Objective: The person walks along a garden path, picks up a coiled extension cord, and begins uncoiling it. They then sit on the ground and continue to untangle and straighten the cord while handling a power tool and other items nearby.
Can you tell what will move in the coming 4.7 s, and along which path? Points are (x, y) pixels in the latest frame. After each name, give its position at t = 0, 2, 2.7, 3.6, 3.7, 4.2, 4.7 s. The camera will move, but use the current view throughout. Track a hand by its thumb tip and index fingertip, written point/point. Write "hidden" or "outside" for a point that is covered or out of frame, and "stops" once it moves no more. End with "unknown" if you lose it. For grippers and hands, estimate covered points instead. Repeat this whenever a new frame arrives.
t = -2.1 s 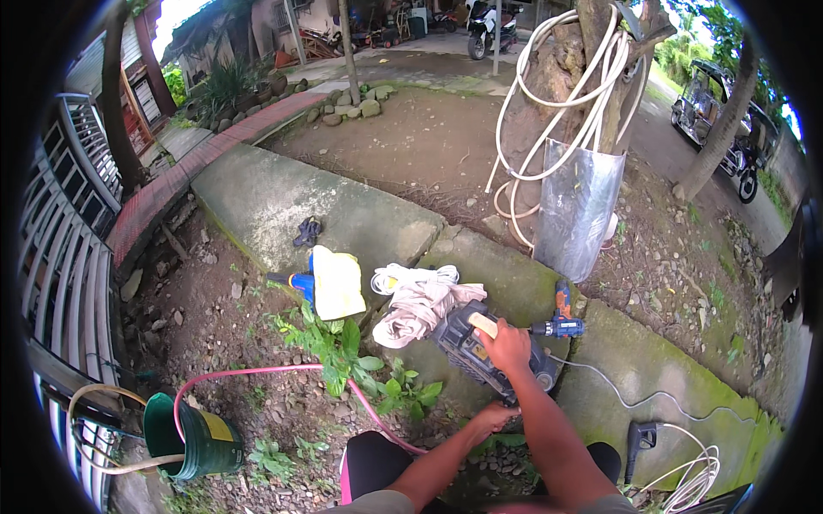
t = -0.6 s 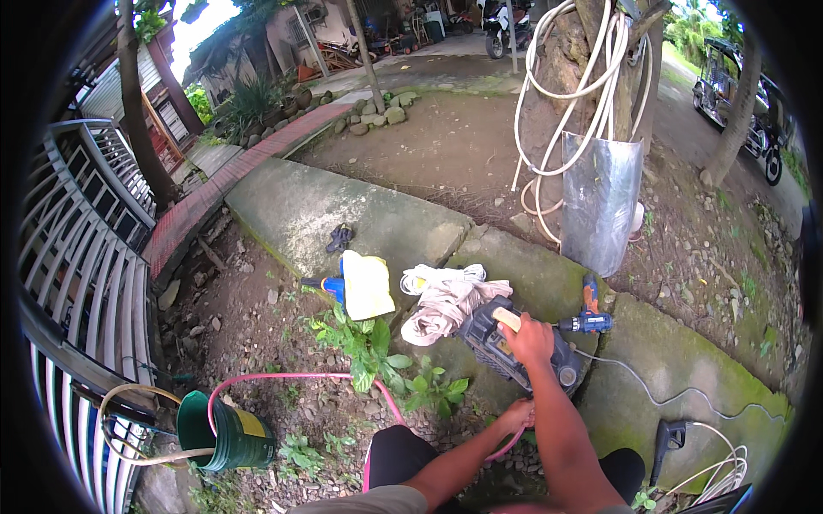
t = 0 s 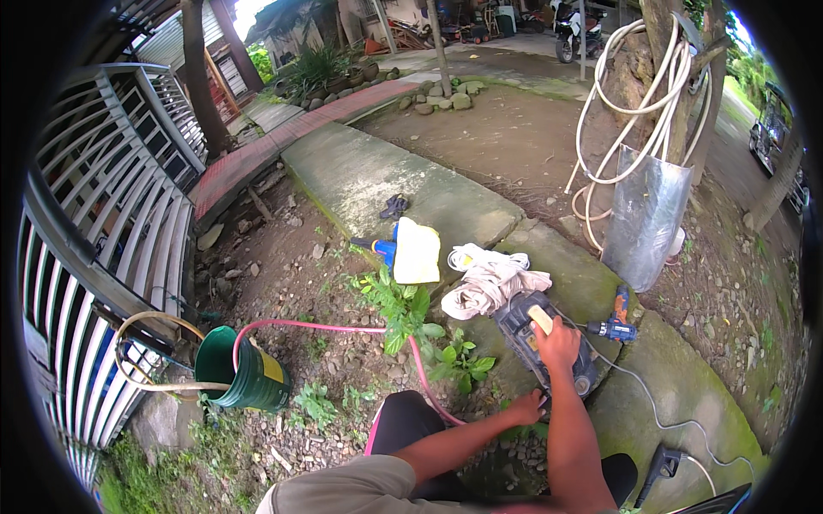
left hand: (547, 410)/(540, 394) (554, 339)/(564, 326) (563, 366)/(568, 341) (496, 276)/(494, 263) (495, 269)/(494, 255) (499, 270)/(497, 250) (495, 272)/(485, 254)
right hand: (536, 325)/(554, 329) (611, 497)/(611, 495) (611, 469)/(626, 463) (550, 354)/(563, 345) (550, 356)/(563, 349) stops

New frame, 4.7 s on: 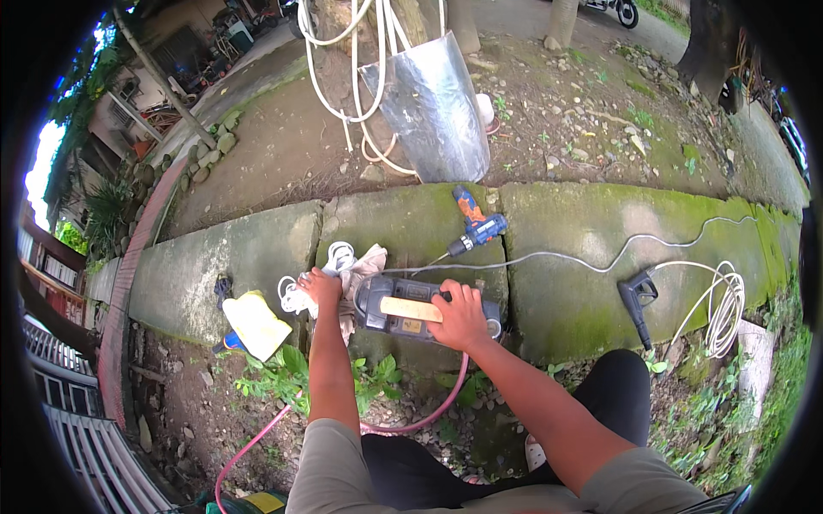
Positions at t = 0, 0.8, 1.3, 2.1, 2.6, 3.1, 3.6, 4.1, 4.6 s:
white coiled extension cord: (316, 279) (318, 396) (319, 458) (350, 426) (348, 419) (353, 419) (359, 408) (384, 402) (387, 399)
left hand: (334, 276)/(314, 268) (271, 401)/(293, 373) (292, 457)/(293, 421) (363, 431)/(349, 390) (365, 410)/(341, 385) (374, 413)/(337, 398) (383, 415)/(353, 401) (407, 428)/(382, 398) (410, 436)/(407, 411)
right hand: (432, 322)/(437, 306) (433, 311)/(441, 296) (412, 317)/(410, 293) (417, 425)/(411, 419) (415, 426)/(421, 416) (419, 437)/(412, 430) (408, 415)/(407, 411) (415, 417)/(416, 421) (418, 425)/(420, 426)

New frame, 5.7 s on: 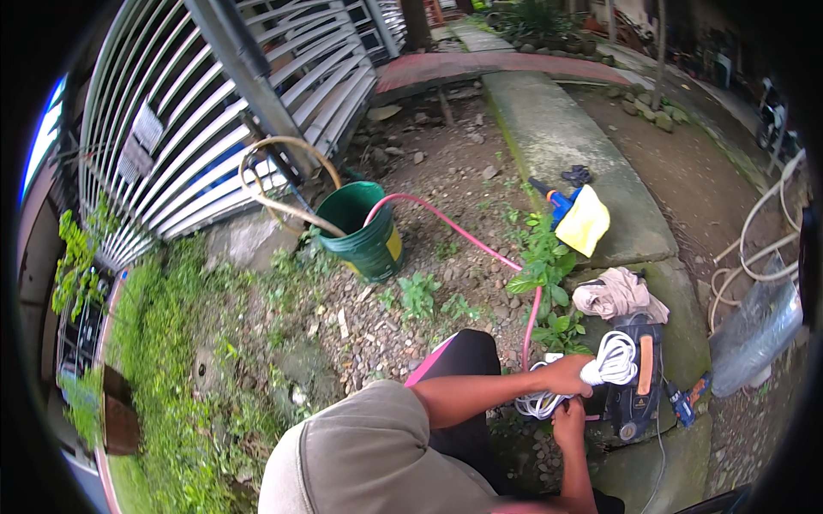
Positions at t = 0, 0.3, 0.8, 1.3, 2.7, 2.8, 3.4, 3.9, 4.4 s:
white coiled extension cord: (592, 373) (594, 377) (583, 373) (569, 366) (562, 366) (562, 370) (564, 336) (558, 335) (554, 333)
left hand: (587, 392)/(594, 370) (591, 400)/(599, 376) (583, 396)/(590, 378) (575, 383)/(583, 375) (558, 386)/(570, 376) (557, 389)/(570, 376) (569, 339)/(581, 331) (552, 342)/(575, 329) (549, 353)/(573, 334)
right hand: (558, 406)/(559, 399) (560, 409)/(555, 406) (547, 406)/(539, 413) (529, 416)/(526, 400) (533, 415)/(537, 407) (532, 414)/(537, 402) (578, 383)/(586, 376) (572, 396)/(582, 381) (569, 396)/(582, 380)

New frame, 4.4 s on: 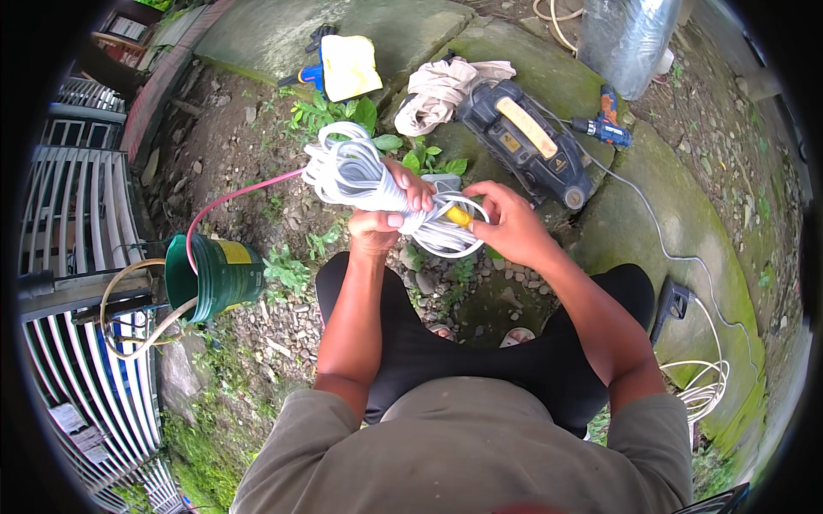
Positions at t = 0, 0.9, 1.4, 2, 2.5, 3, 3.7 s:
white coiled extension cord: (388, 195) (385, 192) (407, 208) (413, 191) (465, 202) (485, 278) hidden
left hand: (395, 224)/(403, 179) (409, 221)/(409, 173) (434, 248)/(445, 199) (441, 203)/(429, 154) (461, 244)/(469, 180) (475, 320)/(475, 244) unknown
right hand: (475, 228)/(472, 201) (468, 212)/(461, 201) (467, 231)/(467, 208) (472, 214)/(470, 208) (506, 188)/(502, 179) (574, 203)/(571, 204) unknown

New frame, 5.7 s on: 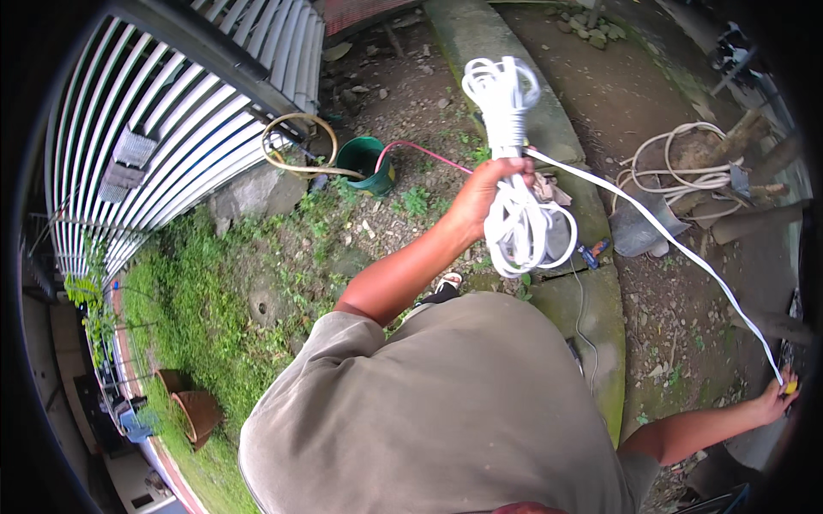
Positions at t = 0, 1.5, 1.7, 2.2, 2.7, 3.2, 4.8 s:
white coiled extension cord: (511, 161) (548, 208) (515, 192) (408, 124) (402, 98) (472, 142) (478, 104)
left hand: (522, 168)/(528, 166) (532, 216)/(565, 186) (489, 207)/(527, 144) (413, 149)/(405, 115) (388, 132)/(409, 108) (409, 130)/(432, 111) (469, 123)/(482, 98)

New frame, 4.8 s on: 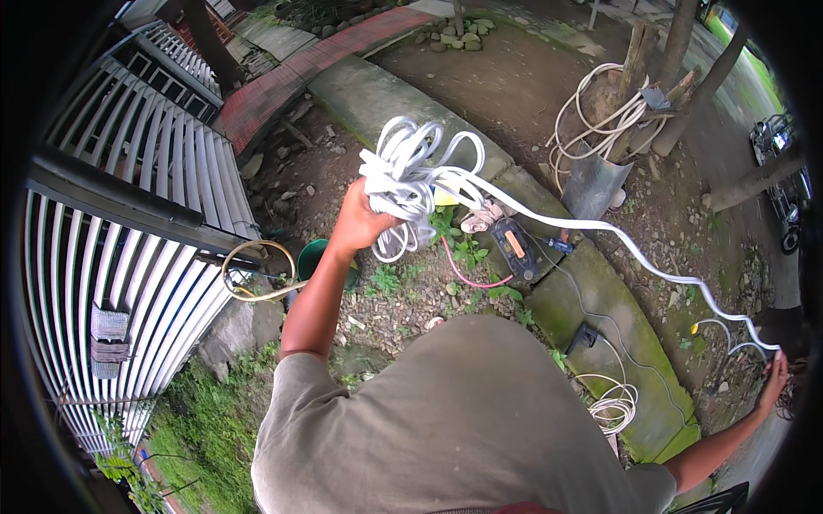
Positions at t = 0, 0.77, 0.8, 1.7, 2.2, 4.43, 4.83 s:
white coiled extension cord: (403, 186) (293, 197) (294, 200) (377, 219) (390, 241) (309, 217) (453, 203)
left hand: (404, 215)/(405, 185) (293, 213)/(285, 197) (295, 215)/(288, 199) (354, 202)/(394, 198) (393, 279)/(394, 223) (301, 202)/(308, 204) (456, 197)/(455, 186)
right hand: (778, 355)/(777, 350) (706, 288)/(695, 286) (706, 287)/(694, 285) (398, 232)/(383, 220) (424, 177)/(416, 163) (763, 312)/(763, 324) (530, 262)/(529, 233)

